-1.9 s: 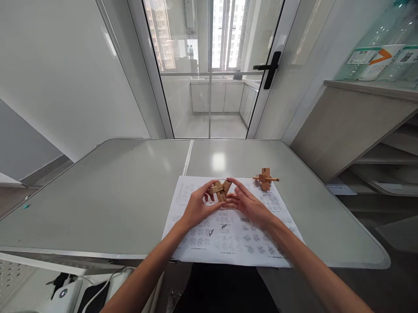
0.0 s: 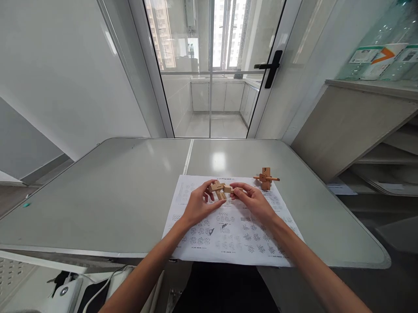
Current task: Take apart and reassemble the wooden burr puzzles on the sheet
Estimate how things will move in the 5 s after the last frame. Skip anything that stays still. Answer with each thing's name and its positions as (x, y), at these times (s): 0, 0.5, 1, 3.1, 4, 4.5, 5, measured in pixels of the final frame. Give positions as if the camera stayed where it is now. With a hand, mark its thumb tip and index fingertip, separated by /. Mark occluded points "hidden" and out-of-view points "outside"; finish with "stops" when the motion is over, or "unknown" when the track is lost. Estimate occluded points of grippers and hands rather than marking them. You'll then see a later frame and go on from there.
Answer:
small light wooden burr puzzle: (218, 191) (224, 194) (224, 194) (228, 201) (225, 196) (225, 197) (227, 202)
left hand: (225, 202)/(219, 182) (228, 209)/(223, 184) (228, 206)/(222, 183) (228, 216)/(229, 189) (226, 209)/(226, 187) (226, 209)/(226, 187) (228, 215)/(231, 192)
right hand: (234, 189)/(230, 186) (232, 194)/(226, 191) (236, 190)/(223, 189) (237, 203)/(227, 193) (233, 196)/(232, 190) (232, 198)/(233, 191) (230, 204)/(231, 196)

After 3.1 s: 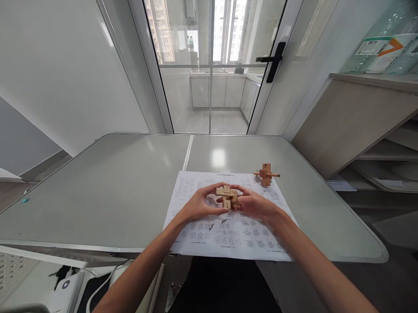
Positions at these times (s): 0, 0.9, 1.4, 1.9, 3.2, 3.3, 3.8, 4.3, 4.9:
small light wooden burr puzzle: (227, 197) (224, 192) (224, 193) (227, 198) (225, 197) (226, 197) (245, 175) (251, 176) (251, 175)
left hand: (227, 212)/(229, 185) (225, 205)/(226, 182) (225, 205)/(226, 183) (227, 210)/(231, 188) (227, 208)/(229, 186) (227, 207)/(229, 185) (224, 196)/(224, 185) (223, 195)/(224, 190) (223, 195)/(224, 195)
right hand: (236, 199)/(226, 189) (233, 192)/(231, 186) (231, 194)/(232, 187) (229, 200)/(230, 192) (232, 189)/(231, 202) (232, 189)/(231, 201) (246, 175)/(247, 184) (250, 174)/(250, 181) (227, 192)/(230, 199)

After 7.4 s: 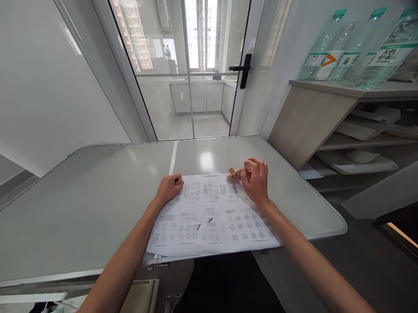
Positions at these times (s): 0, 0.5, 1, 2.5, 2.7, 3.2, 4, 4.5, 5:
brown cross-shaped wooden burr puzzle: (247, 171) (247, 170) (248, 170) (249, 169) (252, 169) (252, 161) (225, 188) stops
left hand: (180, 184)/(173, 184) (179, 180)/(171, 183) (178, 177)/(169, 181) (195, 173)/(182, 179) (208, 178)/(196, 183) (215, 184)/(203, 187) (228, 206)/(221, 174) stops
right hand: (244, 170)/(244, 164) (247, 169)/(246, 163) (249, 169)/(251, 160) (253, 166)/(250, 166) (259, 165)/(253, 164) (255, 164)/(255, 164) (233, 188)/(227, 186) (231, 188)/(227, 186) (231, 186)/(233, 188)

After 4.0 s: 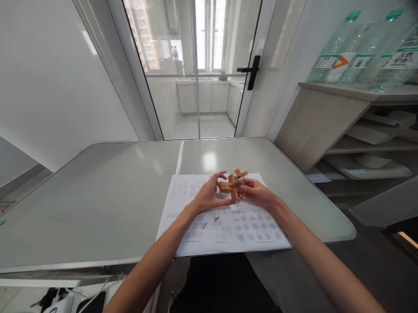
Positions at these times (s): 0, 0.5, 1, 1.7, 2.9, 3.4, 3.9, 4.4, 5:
brown cross-shaped wooden burr puzzle: (232, 187) (230, 187) (229, 187) (228, 187) (223, 181) (225, 183) (224, 182) (226, 187) (225, 191)
left hand: (234, 205)/(228, 174) (236, 206)/(231, 176) (235, 204)/(230, 174) (231, 202)/(229, 175) (230, 191)/(226, 178) (233, 193)/(229, 183) (232, 191)/(228, 181) (234, 203)/(234, 179) (234, 213)/(236, 182)
right hand: (240, 187)/(233, 185) (238, 188)/(234, 186) (238, 186)/(239, 188) (237, 185)/(240, 188) (237, 184)/(233, 184) (232, 190)/(232, 195) (232, 189)/(232, 194) (231, 196)/(229, 200) (231, 195)/(226, 197)

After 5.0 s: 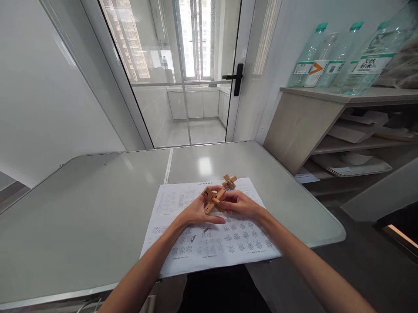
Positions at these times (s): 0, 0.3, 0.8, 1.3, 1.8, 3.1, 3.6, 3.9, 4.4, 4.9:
brown cross-shaped wooden burr puzzle: (214, 201) (214, 200) (212, 197) (213, 190) (214, 191) (213, 191) (213, 196) (213, 196) (210, 198) (214, 192)
brown slotted wooden puzzle piece: hidden hidden hidden hidden hidden hidden (218, 192) (218, 192) (213, 186) (193, 177)
left hand: (224, 224)/(224, 191) (224, 226)/(224, 191) (223, 221)/(222, 184) (220, 203)/(217, 186) (221, 204)/(219, 188) (223, 202)/(219, 187) (224, 209)/(217, 184) (223, 207)/(211, 175) (216, 198)/(202, 173) (201, 182)/(186, 170)
right hand: (219, 205)/(216, 207) (220, 206)/(219, 207) (219, 203)/(217, 202) (219, 197)/(221, 198) (216, 199)/(214, 196) (217, 197)/(214, 197) unknown

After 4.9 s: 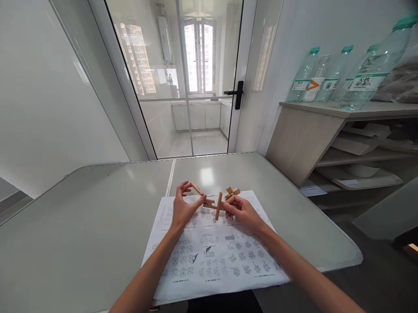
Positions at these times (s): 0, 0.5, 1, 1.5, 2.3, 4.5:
brown cross-shaped wooden burr puzzle: (218, 206) (221, 203) (219, 204) (216, 213) (225, 213) (190, 216)
brown slotted wooden puzzle piece: (197, 190) (196, 202) (193, 205) (191, 200) (191, 200) hidden
left hand: (205, 195)/(190, 182) (201, 211)/(197, 193) (198, 214)/(196, 196) (207, 205)/(206, 215) (204, 202)/(203, 215) (188, 201)/(189, 200)
right hand: (223, 204)/(227, 210) (226, 200)/(229, 206) (225, 202)/(229, 208) (224, 212)/(219, 210) (233, 209)/(228, 208) (194, 203)/(196, 203)

